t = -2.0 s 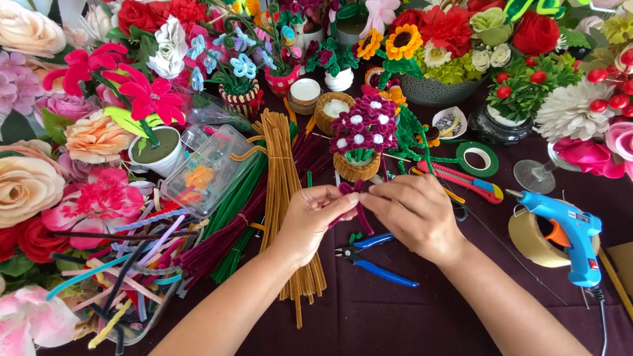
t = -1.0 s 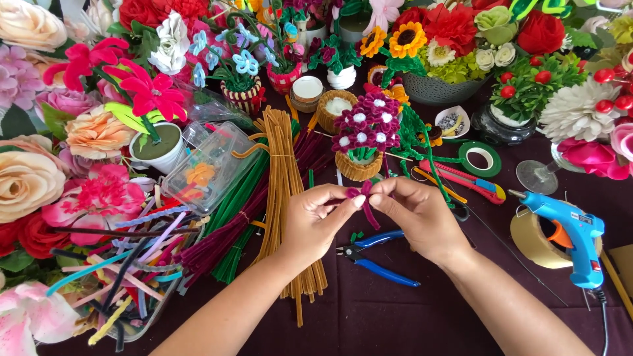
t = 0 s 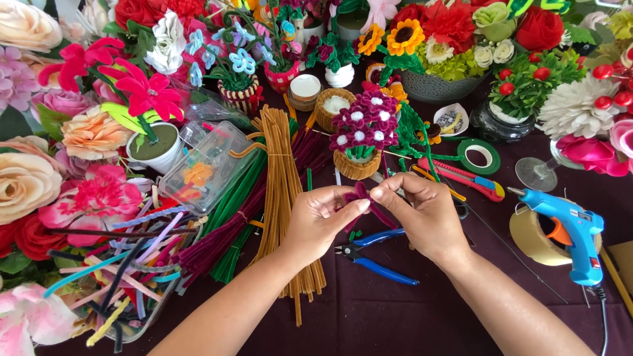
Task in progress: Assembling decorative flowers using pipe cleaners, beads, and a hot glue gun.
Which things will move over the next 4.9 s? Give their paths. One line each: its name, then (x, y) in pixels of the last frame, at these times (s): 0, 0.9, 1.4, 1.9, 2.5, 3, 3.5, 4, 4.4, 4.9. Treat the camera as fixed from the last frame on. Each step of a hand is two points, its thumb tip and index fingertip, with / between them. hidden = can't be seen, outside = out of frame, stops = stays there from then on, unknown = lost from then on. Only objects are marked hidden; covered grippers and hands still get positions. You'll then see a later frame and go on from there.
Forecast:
magenta pipe cleaner flower with green stem: (362, 197) (354, 188) (355, 191) (359, 191) (358, 189) (361, 195) (356, 189) (359, 194) (352, 187) (360, 192)
left hand: (367, 206)/(368, 196) (358, 197)/(358, 190) (358, 200)/(358, 196) (354, 195)/(359, 193) (360, 195)/(363, 188) (365, 199)/(366, 191) (358, 196)/(361, 193) (362, 201)/(364, 197) (354, 195)/(356, 194) (364, 199)/(364, 196)
right hand: (370, 190)/(373, 198) (375, 190)/(371, 184) (372, 201)/(360, 201) (364, 203)/(365, 200) (362, 201)/(364, 188) (362, 199)/(368, 193) (369, 196)/(366, 195) (367, 198)/(367, 206) (376, 192)/(365, 191) (368, 198)/(373, 199)

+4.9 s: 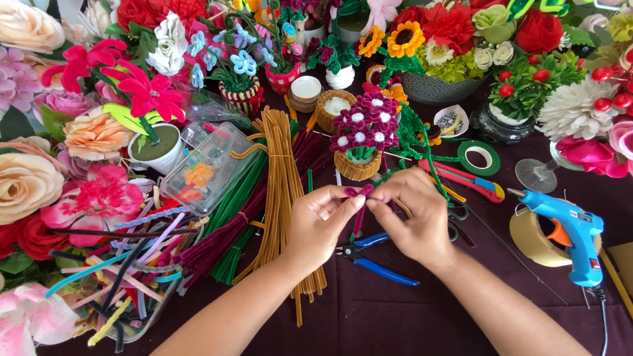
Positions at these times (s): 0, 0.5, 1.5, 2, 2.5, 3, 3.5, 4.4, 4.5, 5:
magenta pipe cleaner flower with green stem: (361, 193) (361, 197) (359, 194) (360, 202) (344, 182) (353, 193) (357, 194) stops
left hand: (364, 200)/(365, 197) (358, 207)/(361, 198) (361, 203)/(366, 196) (359, 208)/(363, 202) (347, 186)/(348, 182) (358, 198)/(358, 196) (352, 197)/(357, 195) (362, 201)/(366, 188) stops
right hand: (368, 199)/(373, 200) (373, 195)/(369, 201) (370, 195)/(369, 189) (369, 203)/(370, 203) (375, 206)/(367, 195) (371, 219)/(359, 213) (368, 213)/(366, 211) (367, 206)/(369, 197) (368, 202)/(369, 191) (369, 205)/(369, 202)

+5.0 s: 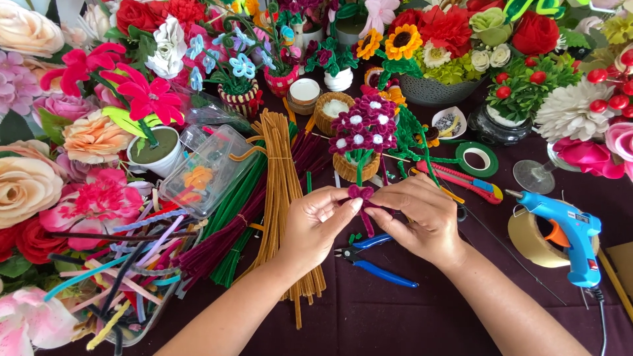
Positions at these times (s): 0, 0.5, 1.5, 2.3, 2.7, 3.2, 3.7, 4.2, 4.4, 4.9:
magenta pipe cleaner flower with green stem: (361, 196) (362, 196) (355, 191) (358, 196) (349, 185) (346, 185) (352, 190) (360, 197) stops
left hand: (359, 204)/(364, 194) (365, 207)/(367, 191) (353, 199)/(356, 192) (358, 204)/(363, 197) (350, 193)/(352, 185) (351, 192)/(353, 179) (354, 198)/(357, 194) (356, 200)/(359, 194) (356, 199)/(361, 194) (363, 205)/(365, 195)
right hand: (367, 207)/(368, 203) (371, 204)/(368, 208) (372, 197)/(367, 185) (374, 194)/(370, 203) (358, 207)/(360, 202) (367, 204)/(366, 186) (371, 214)/(357, 206) (368, 213)/(368, 213) (366, 210)/(370, 210) (365, 208)/(371, 207)

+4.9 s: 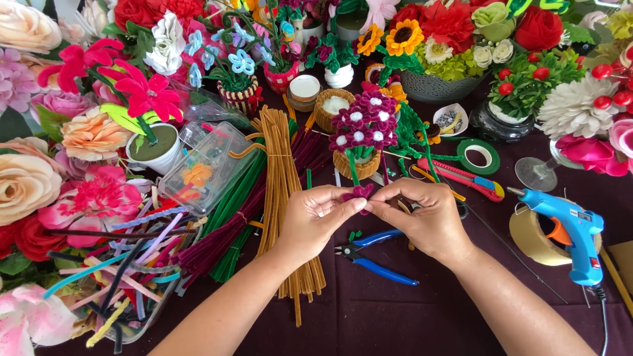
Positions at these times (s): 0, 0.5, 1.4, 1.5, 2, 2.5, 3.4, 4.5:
left hand: (363, 204)/(366, 194) (362, 201)/(365, 191) (362, 203)/(365, 195) (364, 204)/(367, 195) (361, 198)/(365, 191) (365, 210)/(366, 202) (368, 212)/(372, 207) (355, 199)/(354, 186)
right hand: (366, 206)/(372, 206) (367, 203)/(370, 198) (363, 208)/(364, 198) (362, 211)/(362, 203) (365, 205)/(368, 187) (375, 205)/(370, 207) (381, 209)/(377, 211) (367, 194)/(365, 197)

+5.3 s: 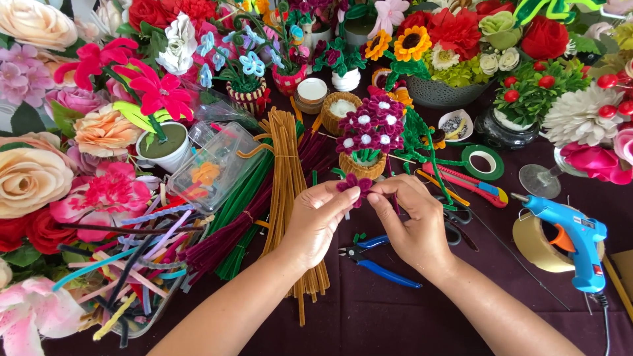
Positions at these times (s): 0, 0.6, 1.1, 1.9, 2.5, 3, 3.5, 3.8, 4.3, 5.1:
magenta pipe cleaner flower with green stem: (355, 186) (356, 190) (361, 192) (357, 197) (357, 194) (359, 199) (362, 195) (362, 199) stops
left hand: (359, 195)/(358, 187) (358, 197)/(356, 188) (367, 200)/(365, 186) (362, 204)/(367, 193) (363, 203)/(361, 185) (364, 207)/(364, 196) (364, 204)/(365, 191) (369, 209)/(368, 199) (365, 205)/(369, 195) (372, 212)/(371, 197)
right hand: (369, 193)/(370, 196) (366, 201)/(362, 210) (375, 184)/(372, 189) (373, 192)/(369, 185) (376, 193)/(370, 193) (372, 195)/(374, 197) (373, 192)/(371, 191) (373, 193)/(373, 200) (374, 190)/(370, 185) (368, 194)/(366, 192)

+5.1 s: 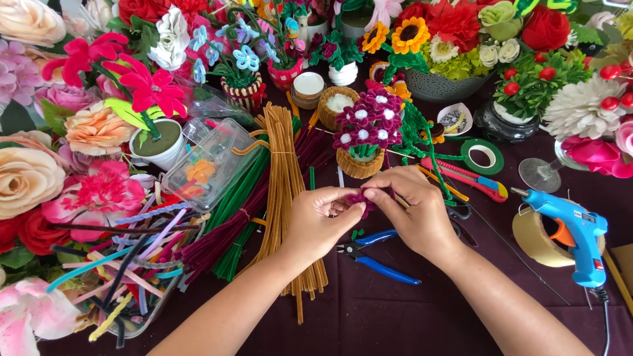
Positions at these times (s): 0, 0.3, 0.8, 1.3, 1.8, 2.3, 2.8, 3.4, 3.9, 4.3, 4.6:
magenta pipe cleaner flower with green stem: (361, 201) (361, 194) (356, 189) (354, 194) (357, 193) (361, 192) (359, 197) (362, 194) (362, 196) (361, 199) (366, 199)
left hand: (370, 209)/(369, 194) (368, 201)/(370, 188) (361, 196)/(361, 178) (364, 202)/(360, 192) (364, 203)/(362, 189) (360, 198)/(361, 184) (362, 204)/(362, 199) (365, 204)/(364, 191) (363, 201)/(363, 182) (366, 208)/(365, 196) (360, 202)/(364, 190)
right hand: (366, 191)/(364, 189) (370, 186)/(369, 191) (369, 186)/(363, 195) (368, 192)/(363, 196) (370, 188)/(367, 185) (374, 184)/(368, 191) (365, 198)/(366, 201) (373, 187)/(369, 187) (372, 191)/(365, 199) (369, 194)/(368, 199) (375, 191)/(371, 194)

